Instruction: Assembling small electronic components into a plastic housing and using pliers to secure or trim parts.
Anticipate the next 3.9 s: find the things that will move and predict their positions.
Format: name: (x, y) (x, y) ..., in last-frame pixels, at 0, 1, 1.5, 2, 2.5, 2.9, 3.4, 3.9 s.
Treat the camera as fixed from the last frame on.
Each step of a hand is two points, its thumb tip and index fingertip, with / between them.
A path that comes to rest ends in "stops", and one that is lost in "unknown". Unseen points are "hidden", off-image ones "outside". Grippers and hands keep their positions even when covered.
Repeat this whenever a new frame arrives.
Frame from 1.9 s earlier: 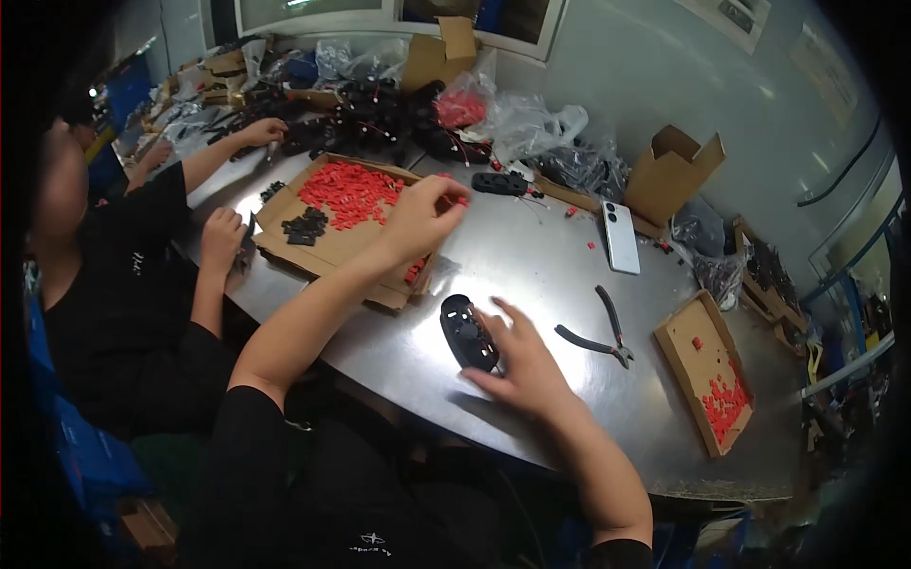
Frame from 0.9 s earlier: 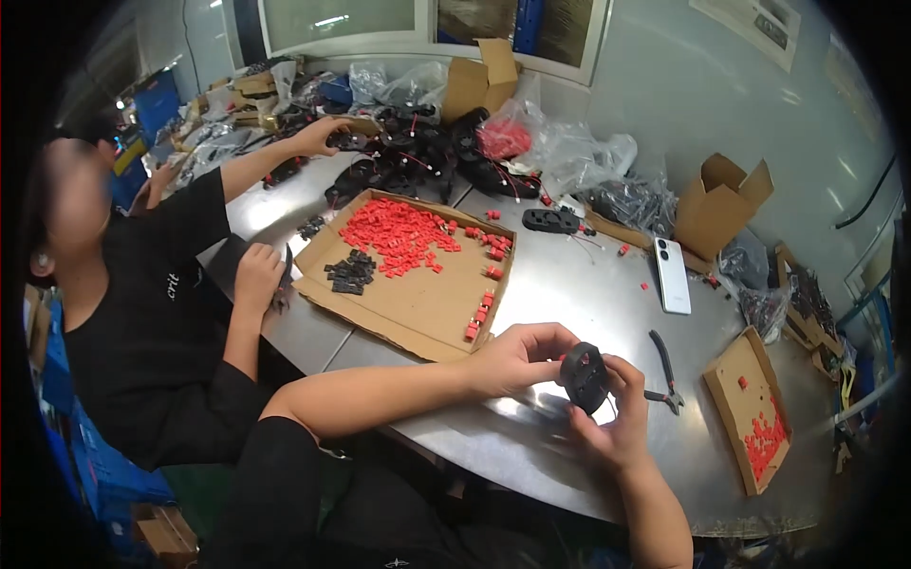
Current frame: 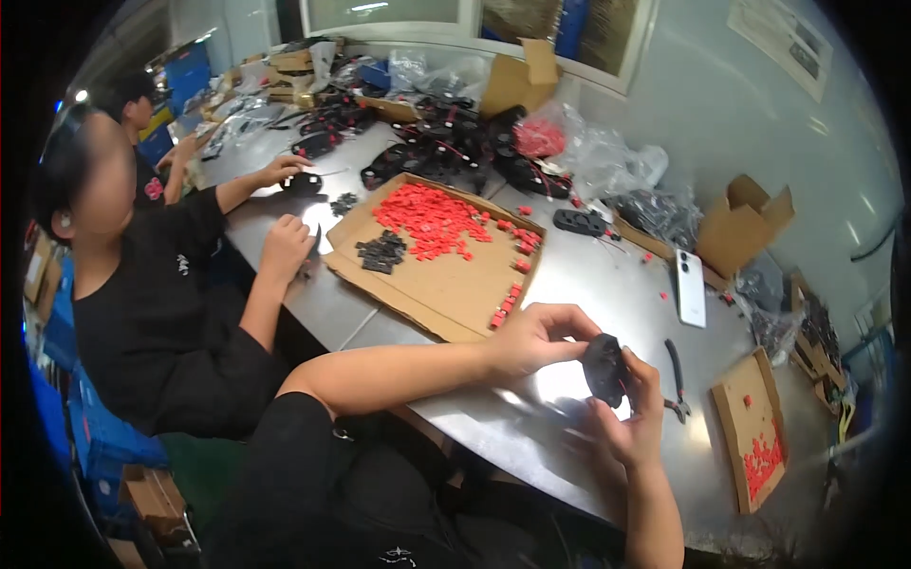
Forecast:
black oval plastic fan housing: (605, 370) (588, 387) (592, 378) (593, 377) (613, 364) (648, 353) (633, 351) (591, 373)
red push-button switch: hidden hidden (585, 358) (581, 356) (588, 351) (629, 332) (615, 332) (577, 349)
left hand: (586, 354)/(598, 340) (571, 365)/(573, 347) (573, 358)/(575, 338) (570, 354)/(582, 332) (565, 318)/(585, 328) (567, 310)/(586, 324) (572, 342)/(582, 315) (573, 358)/(582, 340)
right hand: (592, 407)/(621, 353) (571, 422)/(607, 364) (573, 418)/(619, 353) (574, 414)/(618, 356) (624, 394)/(621, 350) (678, 364)/(629, 351) (644, 373)/(624, 346) (599, 394)/(583, 362)

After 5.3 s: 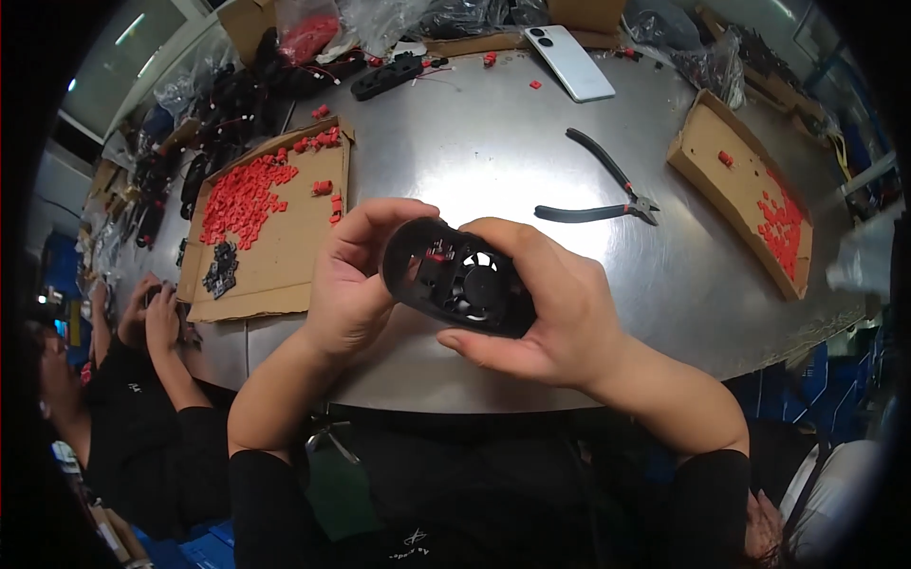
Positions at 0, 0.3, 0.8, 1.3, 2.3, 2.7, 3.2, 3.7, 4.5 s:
black oval plastic fan housing: (458, 279) (466, 282) (458, 317) (452, 328) (499, 267) (470, 290) (460, 299) stops
red push-button switch: (436, 259) (443, 259) (439, 298) (440, 308) hidden hidden (440, 280) stops
left hand: (418, 268)/(417, 220) (426, 273)/(427, 236) (427, 308)/(419, 278) (426, 329)/(426, 282) (436, 271)/(424, 247) (419, 284)/(393, 258) (419, 296)/(399, 270) (418, 301)/(381, 271) (424, 301)/(422, 246)
right hand: (455, 331)/(469, 229) (455, 345)/(473, 242) (451, 379)/(457, 272) (447, 380)/(461, 273) (474, 347)/(513, 227) (455, 345)/(484, 234) (448, 358)/(469, 251) (457, 358)/(465, 256) (455, 354)/(469, 252)

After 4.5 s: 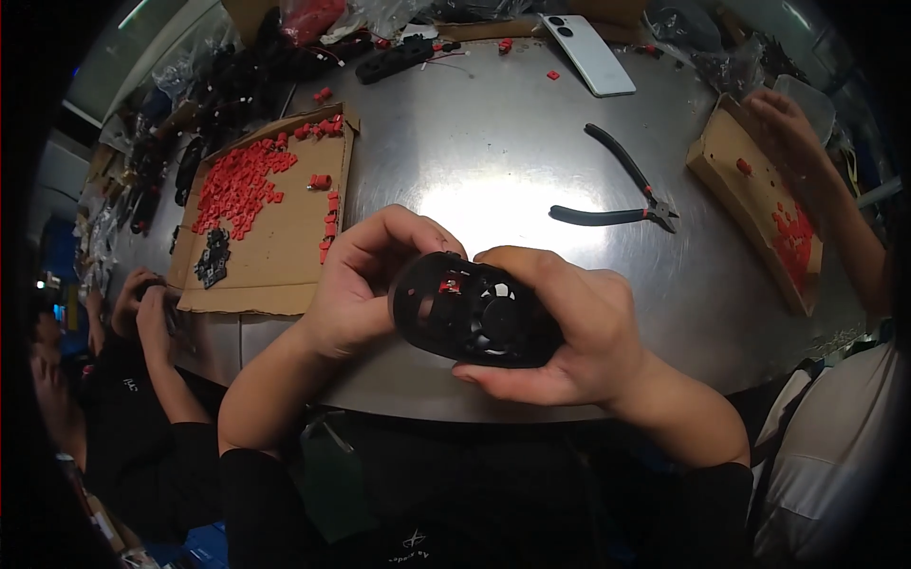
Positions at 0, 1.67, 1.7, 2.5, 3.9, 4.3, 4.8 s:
black oval plastic fan housing: (475, 310) (493, 258) (494, 258) (484, 280) (524, 287) (529, 280) (516, 284)
red push-button switch: (450, 286) (472, 239) (473, 239) hidden hidden hidden hidden
left hand: (432, 313)/(431, 250) (438, 215)/(459, 219) (439, 213)/(461, 219) (437, 248)/(446, 243) (520, 321)/(496, 267) (526, 318)/(500, 265) (531, 319)/(529, 238)
right hand: (464, 367)/(484, 260) (486, 301)/(503, 230) (486, 300)/(503, 230) (490, 316)/(498, 249) (547, 325)/(516, 247) (391, 175)/(360, 138) (292, 189)/(300, 170)

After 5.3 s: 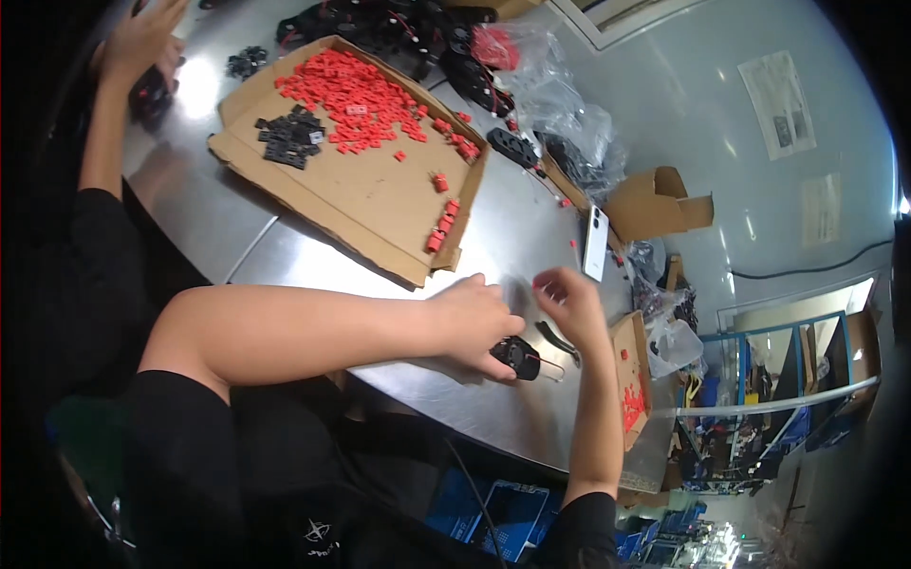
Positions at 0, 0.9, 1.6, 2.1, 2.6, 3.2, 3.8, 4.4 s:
black oval plastic fan housing: (511, 356) (510, 357) (497, 355) (500, 355) (500, 356) (512, 357) (512, 379) (516, 380)
small flat red plastic clip: (538, 290) (522, 301) (516, 322) (511, 339) (505, 341) (498, 342) (499, 363) (507, 367)
black-handled cutting pliers: (559, 339) (559, 339) (559, 339) (559, 339) (559, 339) (559, 339) (571, 324) (579, 385)
left hand: (507, 377)/(496, 334) (498, 377)/(492, 333) (494, 371)/(491, 336) (493, 372)/(491, 337) (495, 372)/(492, 335) (498, 375)/(489, 334) (498, 391)/(497, 347) (500, 396)/(498, 355)
right hand: (538, 290)/(539, 280) (526, 310)/(529, 302) (510, 356)/(519, 346) (514, 352)/(521, 344) (512, 357)/(514, 342) (556, 347)/(558, 309) (568, 316)/(582, 284) (654, 418)/(653, 375)

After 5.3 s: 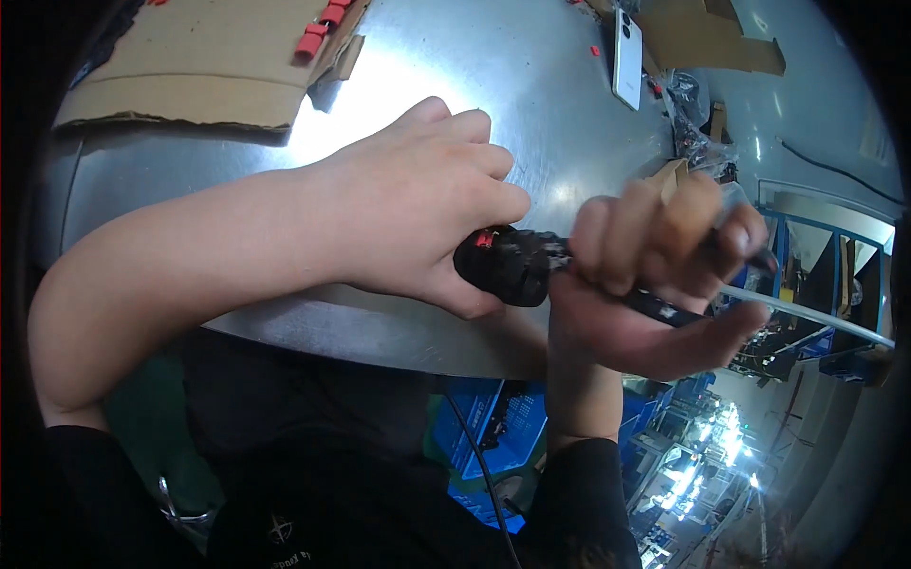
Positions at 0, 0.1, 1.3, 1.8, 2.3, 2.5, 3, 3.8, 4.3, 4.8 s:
black oval plastic fan housing: (504, 265) (503, 264) (502, 258) (506, 256) (484, 261) (491, 246) (498, 267) (505, 287) (502, 284) (498, 284)
small flat red plastic clip: (484, 239) (481, 237) (484, 236) hidden hidden hidden (483, 245) hidden hidden (487, 261)
black-handled cutting pliers: (638, 277) (631, 281) (635, 285) (620, 259) (595, 261) (610, 243) (616, 256) (651, 230) (631, 250) (684, 202)
left hand: (479, 298)/(469, 222) (478, 297)/(466, 221) (482, 292)/(464, 221) (489, 293)/(466, 220) (487, 295)/(473, 214) (479, 287)/(469, 210) (471, 297)/(477, 227) (469, 307)/(473, 254) (479, 297)/(489, 254) (461, 308)/(481, 251)
right hand: (774, 341)/(736, 216) (772, 362)/(740, 254) (719, 364)/(697, 243) (754, 284)/(690, 183) (743, 247)/(618, 192) (738, 231)/(636, 193) (713, 270)/(649, 246) (752, 224)/(633, 284) (697, 271)/(631, 307) (775, 252)/(733, 199)

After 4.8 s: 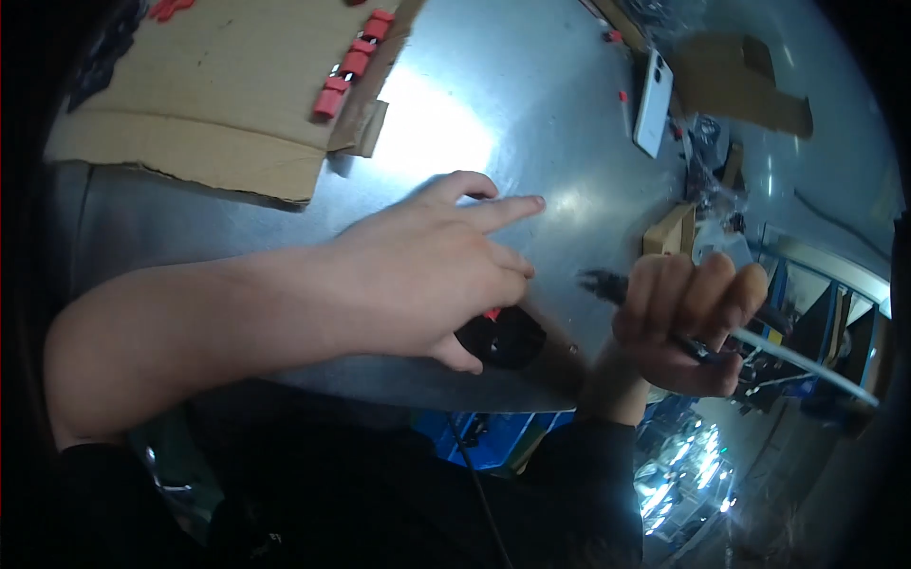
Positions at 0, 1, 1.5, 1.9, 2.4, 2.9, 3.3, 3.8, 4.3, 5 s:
black oval plastic fan housing: (500, 334) (523, 342) (517, 366) (507, 361) (491, 324) (510, 317) (505, 322) (510, 328) (522, 316) (527, 320)
small flat red plastic clip: (492, 313) (527, 315) (519, 343) (511, 338) (497, 304) (499, 302) (496, 304) hidden hidden hidden
black-handled cutting pliers: (673, 310) (560, 392) (550, 409) (535, 416) (507, 358) (627, 370) (604, 363) (618, 353) (589, 418) (612, 357)
left hand: (465, 351)/(488, 302) (486, 323)/(515, 290) (481, 334)/(522, 320) (470, 324)/(514, 313) (457, 350)/(519, 291) (488, 359)/(496, 288) (484, 359)/(500, 293) (490, 352)/(509, 302) (478, 341)/(504, 287) (485, 342)/(520, 290)
right hand: (736, 373)/(717, 318) (492, 404)/(571, 364) (491, 409)/(571, 384) (500, 415)/(557, 378) (489, 369)/(527, 317) (643, 480)/(694, 366) (649, 482)/(663, 352) (675, 400)/(665, 275) (534, 459)/(583, 422) (633, 443)/(659, 349)

